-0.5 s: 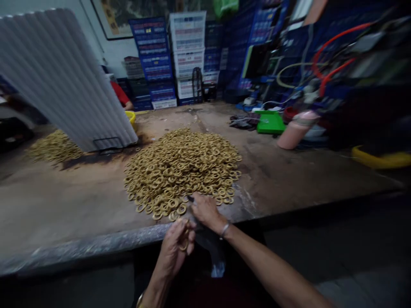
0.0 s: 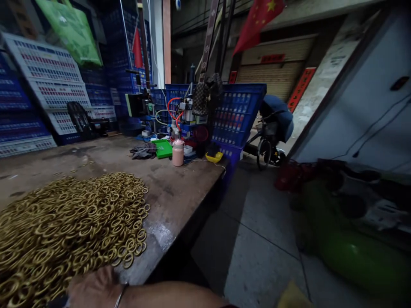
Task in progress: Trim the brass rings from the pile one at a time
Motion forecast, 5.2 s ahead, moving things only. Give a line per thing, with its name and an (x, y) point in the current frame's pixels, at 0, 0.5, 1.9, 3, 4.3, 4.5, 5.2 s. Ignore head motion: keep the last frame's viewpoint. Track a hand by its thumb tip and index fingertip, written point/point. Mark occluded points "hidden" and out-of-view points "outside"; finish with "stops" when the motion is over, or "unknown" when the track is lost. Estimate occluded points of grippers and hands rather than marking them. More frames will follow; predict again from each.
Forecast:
small metal trimming tool: (81, 300) outside outside outside (99, 286) outside outside

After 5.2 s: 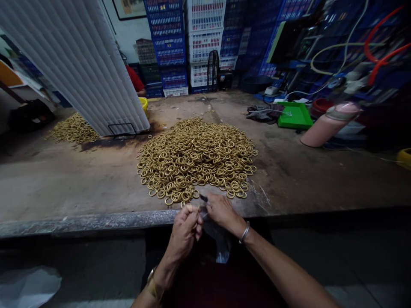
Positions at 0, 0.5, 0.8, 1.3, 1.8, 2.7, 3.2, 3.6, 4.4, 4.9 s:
small metal trimming tool: (204, 198) (197, 187) (209, 190) (210, 201) (211, 198) (206, 212) (201, 197) (187, 193) (208, 187) (207, 190)
bunch of brass rings: (193, 227) (190, 230) (189, 224) (189, 215) hidden hidden (193, 229) (179, 231) (184, 206) (188, 204)
brass ring: hidden hidden (201, 194) (199, 206) (200, 207) (199, 211) (197, 214) hidden hidden hidden
left hand: (199, 211)/(200, 214) (194, 214)/(194, 218) (194, 207)/(196, 210) (198, 206)/(200, 211) (198, 208)/(201, 214) (198, 211)/(199, 217) (193, 215)/(196, 222) (183, 215)/(184, 215) (193, 196)/(196, 197) (198, 195)/(201, 200)
right hand: (210, 203)/(206, 200) (201, 191)/(198, 189) (203, 191)/(202, 192) (201, 202)/(202, 206) (201, 201)/(203, 206) (206, 216)/(205, 220) (200, 199)/(196, 196) (187, 195)/(185, 193) (197, 191)/(199, 194) (198, 190)/(200, 194)

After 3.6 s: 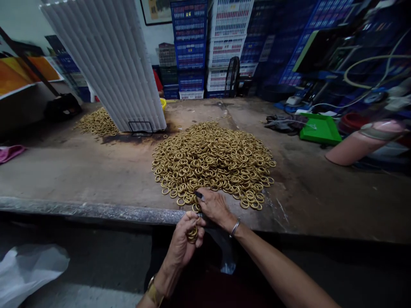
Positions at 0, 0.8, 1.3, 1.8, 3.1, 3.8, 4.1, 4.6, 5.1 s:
small metal trimming tool: (200, 196) (223, 193) (222, 196) (217, 204) (207, 197) (221, 197) (223, 202) (221, 196) (220, 197)
bunch of brass rings: (192, 234) (197, 208) (202, 208) (202, 206) (197, 233) hidden hidden hidden hidden
brass ring: hidden hidden hidden hidden hidden (213, 194) (209, 206) (209, 201) (209, 201)
left hand: (196, 218)/(197, 218) (208, 200)/(209, 201) (213, 200)/(215, 205) (213, 198)/(212, 206) (202, 219)/(204, 223) (216, 249)/(215, 247) (207, 212)/(206, 211) (211, 203)/(212, 205) (209, 201)/(209, 209)
right hand: (200, 198)/(197, 196) (212, 196)/(213, 199) (212, 194)/(214, 199) (218, 206)/(214, 208) (207, 201)/(206, 197) (215, 197)/(215, 199) (214, 203)/(213, 204) (212, 197)/(213, 204) (211, 197)/(212, 202)

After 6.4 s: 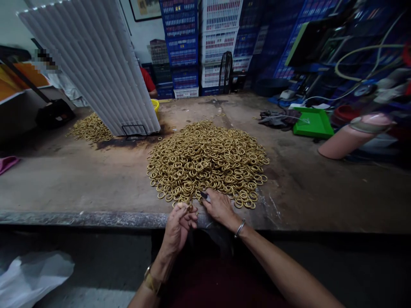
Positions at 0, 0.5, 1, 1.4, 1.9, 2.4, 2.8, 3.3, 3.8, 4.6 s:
small metal trimming tool: (205, 196) (210, 198) (210, 197) (210, 197) (203, 208) (200, 205) (194, 207) (208, 199) (205, 205) (206, 207)
bunch of brass rings: hidden hidden hidden hidden hidden (171, 218) (166, 222) (187, 228) hidden hidden
brass ring: (189, 207) (189, 218) hidden hidden hidden hidden hidden hidden hidden hidden
brass ring: hidden (205, 196) (199, 202) (199, 204) (196, 205) hidden hidden hidden hidden hidden
left hand: (187, 207)/(189, 207) (192, 203)/(193, 206) (201, 206)/(203, 207) (198, 205)/(200, 211) (199, 205)/(198, 211) (171, 203)/(173, 209) (167, 210)/(169, 204) (192, 211)/(191, 208) (196, 212)/(196, 214) (192, 210)/(192, 217)
right hand: (204, 199)/(204, 196) (205, 198)/(205, 199) (201, 198)/(202, 204) (201, 197)/(202, 203) (206, 212)/(200, 212) (201, 208)/(198, 205) (196, 211)/(194, 208) (201, 201)/(201, 203) (196, 205)/(198, 208) (200, 208)/(200, 212)

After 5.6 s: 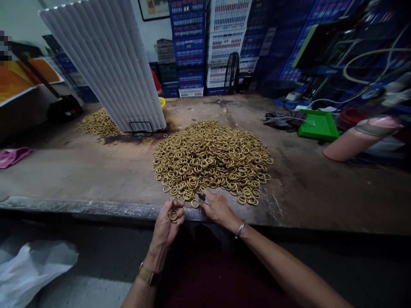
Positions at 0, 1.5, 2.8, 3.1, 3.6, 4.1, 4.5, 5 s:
small metal trimming tool: (202, 198) (210, 197) (208, 189) (197, 179) (214, 179) (220, 197) (221, 199) (216, 197)
bunch of brass rings: (173, 215) hidden (194, 219) (188, 217) (190, 209) hidden hidden hidden
brass ring: hidden hidden hidden hidden (206, 182) (208, 201) (211, 203) (207, 201)
left hand: (173, 199)/(176, 204) (200, 202)/(201, 204) (197, 204)/(198, 210) (191, 203)/(192, 205) (192, 195)/(193, 200) (206, 205)/(210, 201) (208, 208)/(213, 204) (207, 205)/(207, 206)
right hand: (202, 200)/(201, 197) (199, 198)/(204, 203) (208, 192)/(205, 188) (196, 181)/(195, 179) (204, 180)/(206, 183) (209, 196)/(211, 200) (210, 198)/(212, 201) (208, 198)/(208, 200)

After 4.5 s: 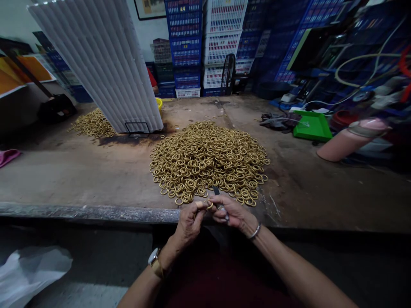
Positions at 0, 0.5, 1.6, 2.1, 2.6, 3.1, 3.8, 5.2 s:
small metal trimming tool: (220, 202) (215, 199) (210, 208) (207, 204) (202, 190) (216, 187) (217, 194) (212, 197)
brass ring: (209, 205) (205, 204) (203, 206) (203, 211) hidden hidden hidden hidden
brass ring: hidden hidden hidden hidden hidden (210, 188) (206, 203) (207, 208)
left hand: (207, 211)/(211, 207) (205, 208)/(206, 209) (201, 205)/(203, 213) (204, 210)/(204, 219) (191, 207)/(194, 211) (194, 202)/(193, 207) (205, 203)/(206, 207) (204, 208)/(204, 215)
right hand: (208, 201)/(211, 204) (206, 200)/(206, 203) (207, 211)/(207, 216) (210, 209)/(206, 211) (202, 193)/(201, 191) (208, 190)/(209, 193) (207, 196)/(210, 201) (213, 201)/(209, 199)

